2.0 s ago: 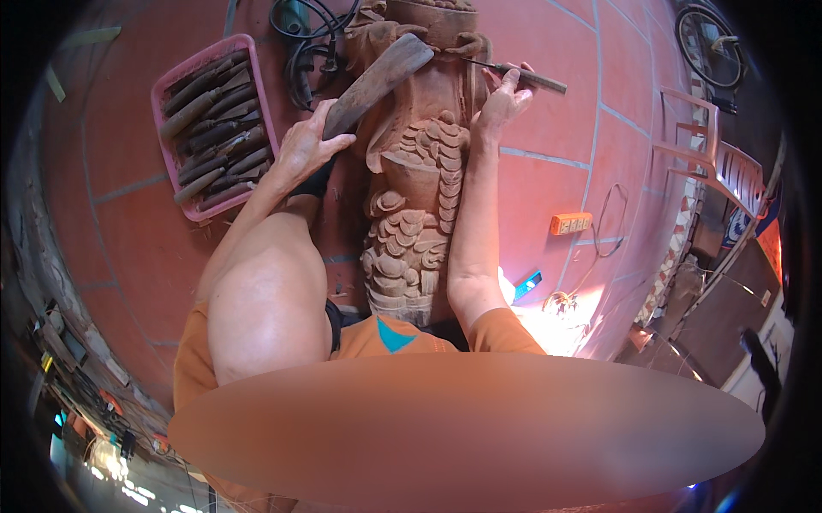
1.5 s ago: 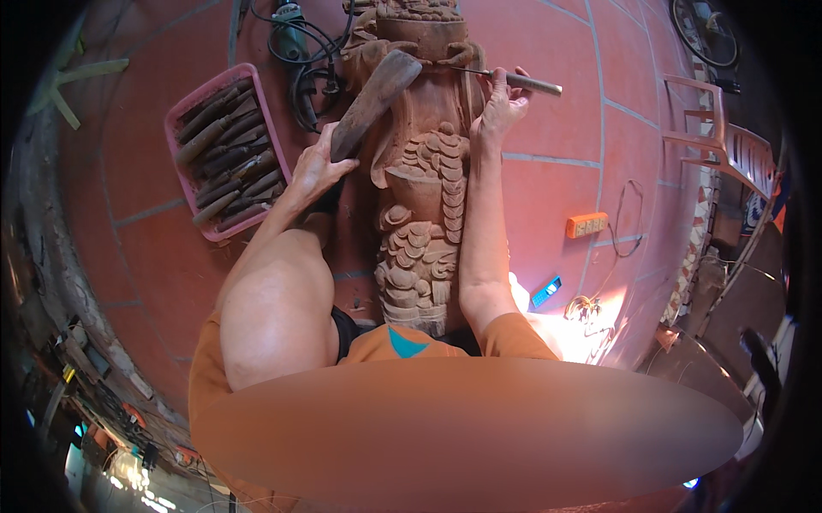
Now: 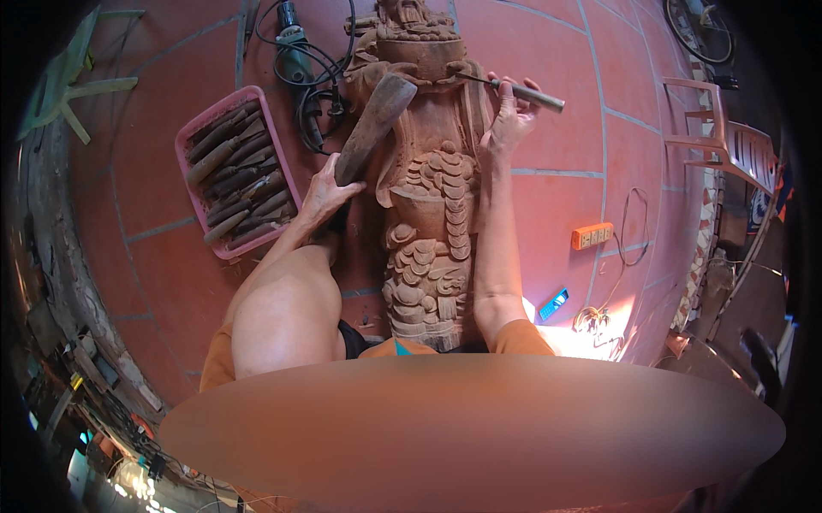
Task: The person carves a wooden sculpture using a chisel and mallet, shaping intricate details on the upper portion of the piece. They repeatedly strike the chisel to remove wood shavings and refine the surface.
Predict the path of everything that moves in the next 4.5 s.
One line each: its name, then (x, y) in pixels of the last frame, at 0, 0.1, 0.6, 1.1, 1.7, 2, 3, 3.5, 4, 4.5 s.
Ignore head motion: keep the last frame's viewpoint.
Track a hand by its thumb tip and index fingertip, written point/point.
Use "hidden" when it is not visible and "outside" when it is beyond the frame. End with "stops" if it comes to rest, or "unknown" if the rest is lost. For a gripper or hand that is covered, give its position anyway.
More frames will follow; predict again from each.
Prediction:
long flat wooden mallet: (367, 133) (367, 133) (369, 133) (369, 136) (371, 135) (376, 132) (371, 134) (366, 131) (355, 65) (335, 26)
carving chisel: (515, 90) (519, 76) (485, 33) (482, 34) (492, 59) (491, 56) (501, 39) (466, 28) (451, 30) (448, 25)
left hand: (361, 184)/(349, 158) (361, 184)/(349, 158) (363, 184)/(348, 160) (365, 185)/(350, 158) (365, 184)/(350, 157) (370, 183)/(353, 154) (364, 185)/(351, 157) (359, 182)/(347, 155) (375, 100)/(356, 64) (365, 59)/(354, 32)
right hand: (503, 82)/(525, 79) (502, 70)/(525, 63) (468, 43)/(475, 22) (468, 44)/(473, 26) (471, 62)/(485, 47) (468, 59)/(485, 41) (483, 44)/(498, 27) (460, 38)/(460, 18) (448, 43)/(445, 24) (444, 43)/(443, 24)

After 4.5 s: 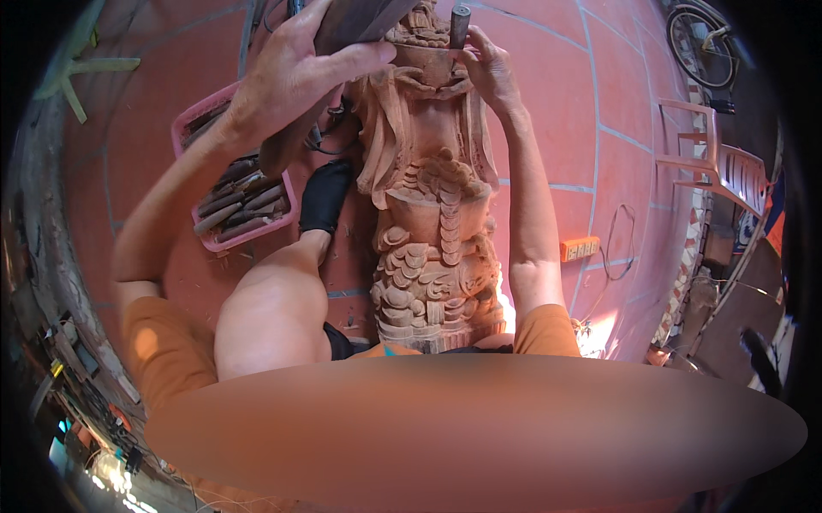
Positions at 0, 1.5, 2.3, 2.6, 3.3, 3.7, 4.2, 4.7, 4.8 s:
long flat wooden mallet: (353, 23) (371, 39) (413, 18) (420, 25) (435, 24) (435, 23) (339, 68) (447, 20) (446, 22)
carving chisel: (457, 33) (489, 38) (473, 35) (478, 39) (493, 40) (478, 43) (491, 36) (484, 37) (482, 41)
left hand: (381, 59)/(370, 32) (389, 65)/(380, 47) (444, 41)/(431, 2) (419, 54)/(411, 22) (431, 51)/(415, 22) (430, 49)/(409, 17) (453, 29)/(442, 0) (445, 41)/(420, 12) (440, 46)/(416, 17)
right hand: (451, 51)/(453, 31) (479, 48)/(485, 35) (463, 48)/(468, 35) (470, 48)/(478, 38) (474, 46)/(481, 40) (466, 50)/(477, 43) (475, 45)/(484, 41) stops

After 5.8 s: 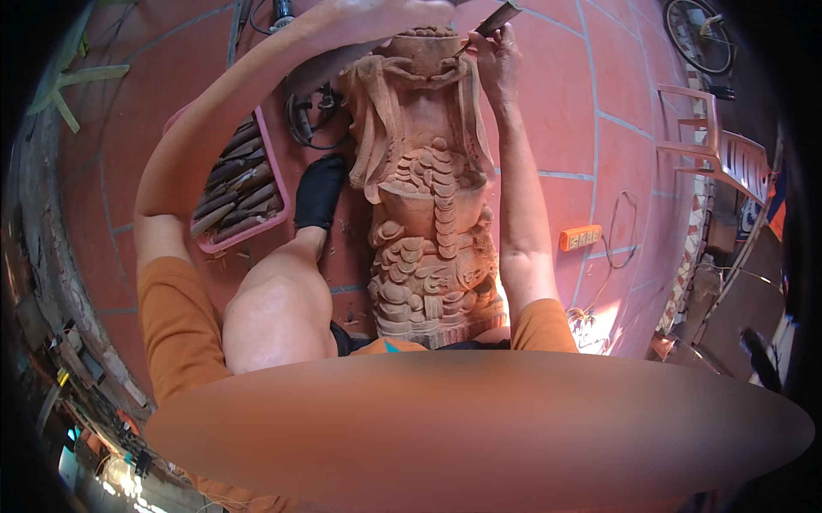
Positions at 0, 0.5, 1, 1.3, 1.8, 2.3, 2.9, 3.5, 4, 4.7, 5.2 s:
long flat wooden mallet: (337, 62) (450, 13) (337, 56) (458, 12) (448, 14) (339, 64) (430, 11) (332, 81) (332, 83) (440, 28) (460, 33)
carving chisel: (488, 26) (486, 31) (497, 30) (486, 32) (510, 47) (504, 42) (480, 27) (505, 39) (490, 34) (506, 53) (502, 53)
left hand: (447, 19)/outside (448, 29)/(423, 1) (450, 17)/outside (455, 26)/outside (432, 37)/(409, 11) (457, 21)/outside (444, 28)/outside (459, 26)/outside (453, 28)/outside (438, 54)/(415, 18) (465, 62)/(443, 23)
right hand: (471, 34)/(479, 29) (471, 33)/(478, 30) (482, 33)/(491, 26) (473, 36)/(481, 28) (497, 42)/(504, 38) (483, 40)/(498, 42) (462, 35)/(478, 25) (483, 39)/(497, 40) (470, 39)/(489, 33) (481, 53)/(495, 47) (476, 55)/(491, 53)

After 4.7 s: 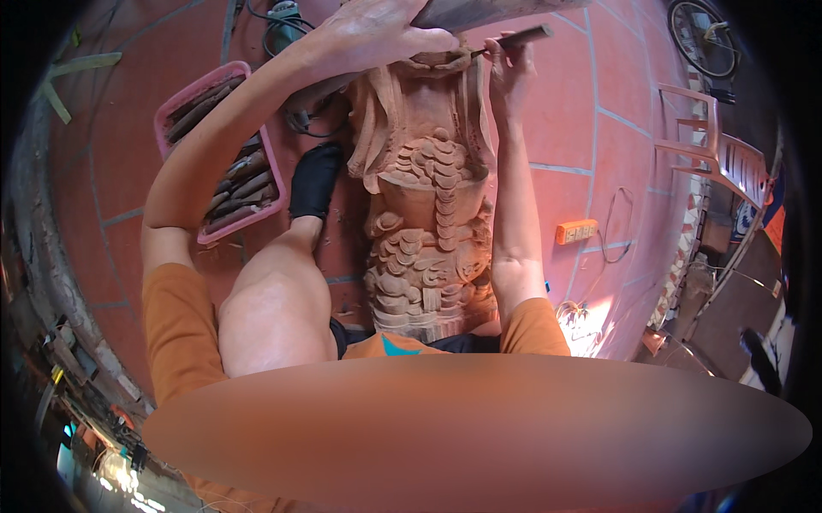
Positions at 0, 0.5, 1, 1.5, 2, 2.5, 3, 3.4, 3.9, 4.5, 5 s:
long flat wooden mallet: (450, 13) (471, 19) (463, 41) (458, 29) (480, 28) (475, 53) (438, 40) (416, 48) (368, 46) (418, 58) (455, 82)
carving chisel: (511, 41) (507, 41) (511, 54) (514, 67) (513, 68) (513, 69) (513, 71) (517, 75) (511, 75) (504, 66) (502, 73)
left hand: (446, 39)/(423, 2) (476, 48)/(453, 7) (449, 70)/(439, 27) (449, 63)/(438, 16) (470, 70)/(469, 9) (460, 85)/(462, 38) (429, 77)/(419, 22) (417, 85)/(400, 35) (383, 75)/(371, 67) (412, 105)/(402, 54) (436, 117)/(427, 64)
right hand: (485, 40)/(501, 34) (481, 41)/(496, 40) (484, 42)/(500, 39) (491, 58)/(511, 56) (484, 59)/(500, 55) (479, 64)/(495, 52) (488, 60)/(504, 58) (490, 62)/(506, 60) (484, 62)/(499, 63) (476, 64)/(485, 61) (464, 69)/(471, 62)

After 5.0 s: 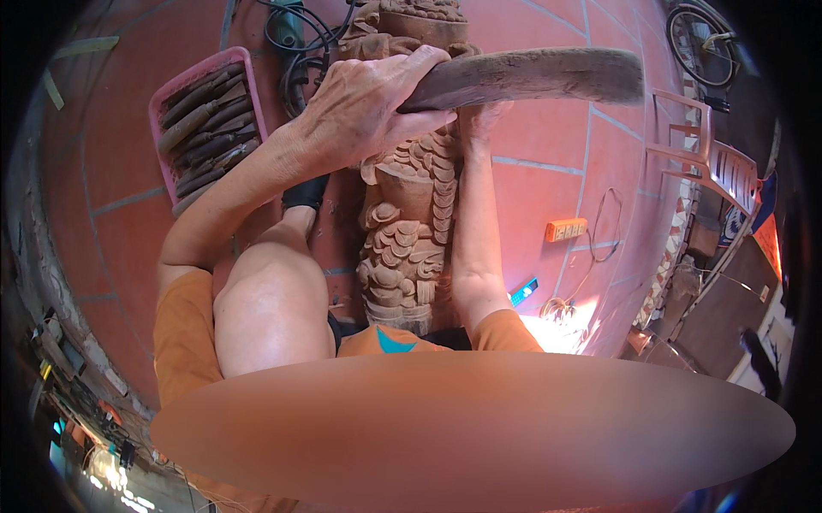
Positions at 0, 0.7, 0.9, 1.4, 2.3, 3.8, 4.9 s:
long flat wooden mallet: (462, 81) (400, 49) (396, 49) (399, 54) (444, 93) (395, 53) (426, 120)
carving chisel: (503, 75) (500, 85) (523, 92) (507, 87) hidden (481, 95) (457, 81)
left hand: (442, 114)/(436, 62) (388, 88)/(371, 45) (385, 89)/(369, 47) (384, 93)/(367, 53) (418, 119)/(417, 72) (378, 92)/(367, 40) (383, 143)/(387, 100)
right hand: (466, 69)/(474, 63) (479, 72)/(491, 68) (503, 76)/(513, 76) (482, 74)/(494, 70) (471, 72)/(479, 68) (460, 81)/(468, 75) (449, 77)/(454, 65)

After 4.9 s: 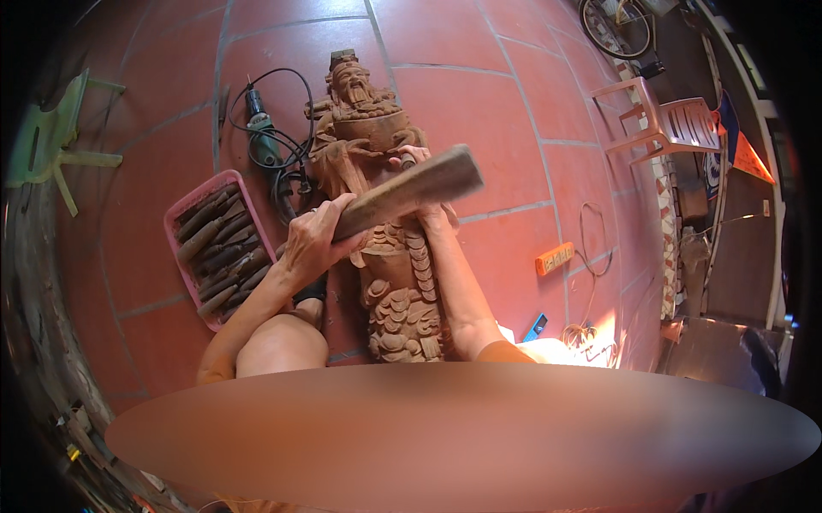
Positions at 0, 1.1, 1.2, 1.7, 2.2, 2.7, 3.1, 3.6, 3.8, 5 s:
long flat wooden mallet: (385, 203) (365, 178) (357, 171) (331, 163) (336, 169) (332, 176) (328, 178) (332, 179) (353, 190) (334, 178)
carving chisel: (408, 163) (393, 163) (391, 163) (380, 154) (382, 155) (434, 152) (439, 165) (430, 167) stops
left hand: (359, 229)/(351, 195) (355, 221)/(346, 194) (346, 218)/(339, 199) (329, 212)/(324, 196) (334, 217)/(332, 200) (336, 218)/(325, 205) (332, 217)/(319, 203) (335, 220)/(321, 204) (347, 233)/(332, 202) (332, 224)/(315, 200)
right hand: (401, 162)/(403, 150) (396, 169)/(398, 158) (394, 165)/(397, 152) (382, 159)/(388, 147) (387, 163)/(389, 145) (415, 150)/(419, 141) (419, 162)/(425, 153) (409, 164)/(414, 156) stops

